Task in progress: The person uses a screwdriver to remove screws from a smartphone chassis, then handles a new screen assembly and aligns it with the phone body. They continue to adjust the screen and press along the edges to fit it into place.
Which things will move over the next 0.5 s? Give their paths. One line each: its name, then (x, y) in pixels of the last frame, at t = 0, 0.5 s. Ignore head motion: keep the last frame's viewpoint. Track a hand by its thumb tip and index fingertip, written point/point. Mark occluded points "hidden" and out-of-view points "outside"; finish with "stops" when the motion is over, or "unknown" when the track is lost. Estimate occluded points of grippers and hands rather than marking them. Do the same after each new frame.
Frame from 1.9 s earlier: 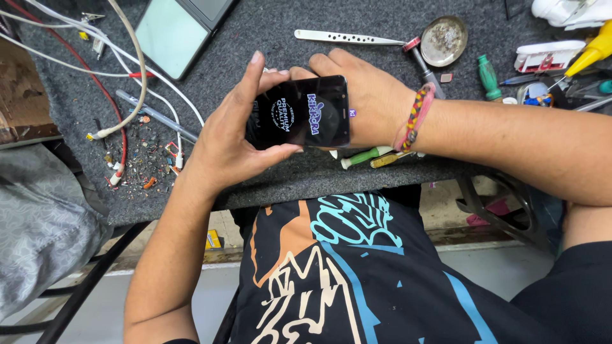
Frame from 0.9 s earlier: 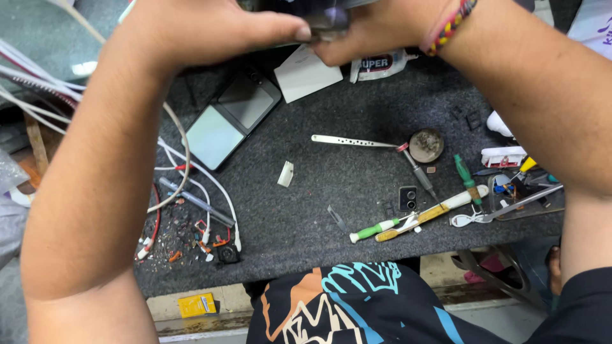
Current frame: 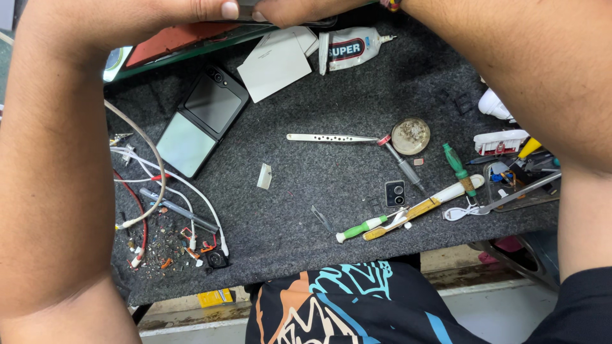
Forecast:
left hand: (238, 12)/(223, 17) (237, 24)/(224, 27)

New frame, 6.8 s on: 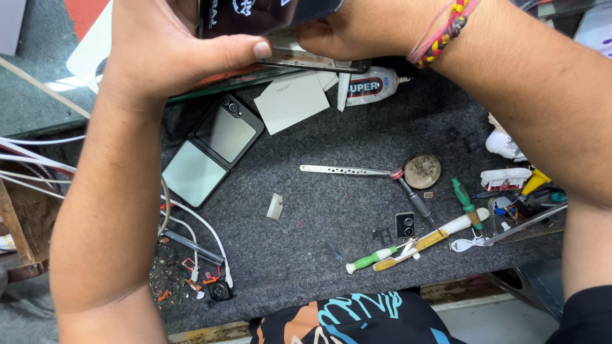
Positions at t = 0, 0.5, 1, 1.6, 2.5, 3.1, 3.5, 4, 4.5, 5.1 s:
black replacement phone screen with printed film: (268, 13) (276, 6) (282, 6) (289, 8) (285, 2) (290, 7) (286, 8) (290, 5) (298, 5) (293, 3)
open smartphone chassis: (289, 55) (291, 58) (292, 59) (296, 64) (300, 61) stops
left hand: (256, 52)/outside (266, 57)/outside (268, 62)/outside stops
right hand: (286, 41)/(290, 22) (297, 48)/(292, 13) (299, 51)/(292, 19) (292, 54)/(280, 28) (314, 39)/(310, 15) (306, 48)/(295, 22) (312, 47)/(298, 22) (310, 47)/(296, 16) (312, 46)/(300, 31) (298, 47)/(289, 25)

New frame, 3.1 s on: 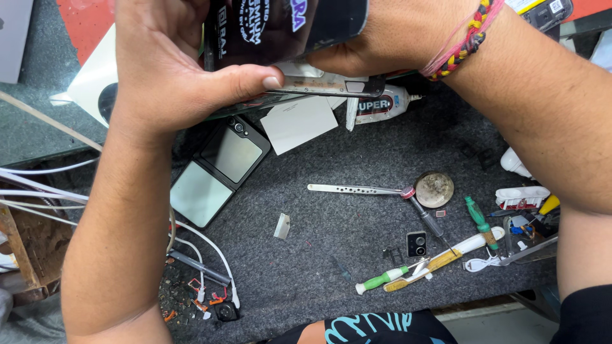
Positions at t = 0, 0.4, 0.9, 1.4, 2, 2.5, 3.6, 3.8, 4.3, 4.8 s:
black replacement phone screen with printed film: (285, 27) (282, 28) (286, 25) (293, 26) (288, 23) (291, 25) (284, 22) (285, 23) (286, 22) (274, 16)
right hand: (303, 66)/(292, 40) (309, 64)/(295, 40) (308, 65)/(293, 35) (310, 63)/(297, 48) (295, 65)/(286, 44) (287, 74)/(277, 47) (284, 68)/(277, 43) (282, 65)/(277, 40) (281, 67)/(277, 38) (290, 53)/(286, 32)

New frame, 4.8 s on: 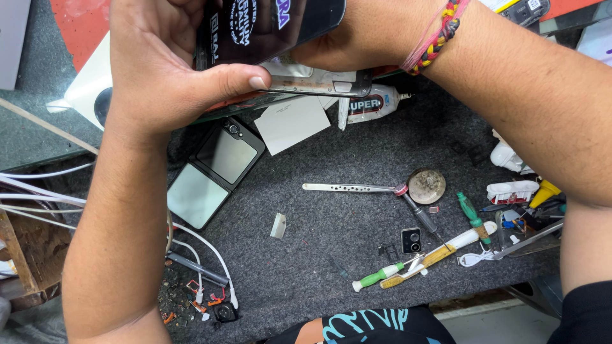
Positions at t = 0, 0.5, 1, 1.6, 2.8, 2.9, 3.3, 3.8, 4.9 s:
black replacement phone screen with printed film: (268, 26) (255, 23) (271, 25) (265, 22) (273, 22) (277, 23) (281, 25) (284, 24) (276, 17)
right hand: (284, 60)/(280, 41) (290, 55)/(279, 40) (291, 58)/(281, 41) (292, 50)/(283, 28) (290, 56)/(282, 39) (287, 52)/(279, 39) (288, 56)/(282, 43) (285, 57)/(277, 40) (287, 56)/(275, 40)

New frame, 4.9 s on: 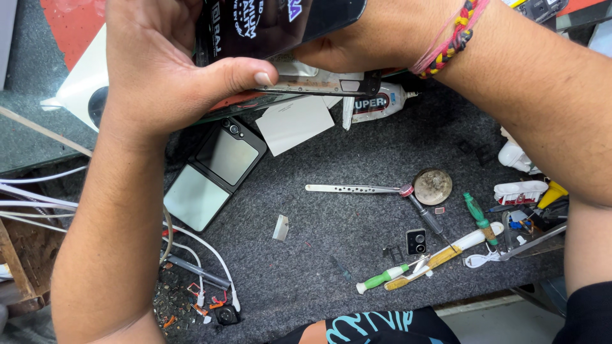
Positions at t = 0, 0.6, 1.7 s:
black replacement phone screen with printed film: (277, 24) (276, 22) (267, 14)
right hand: (288, 61)/(276, 46) (282, 62)/(274, 45) (280, 50)/(275, 35)

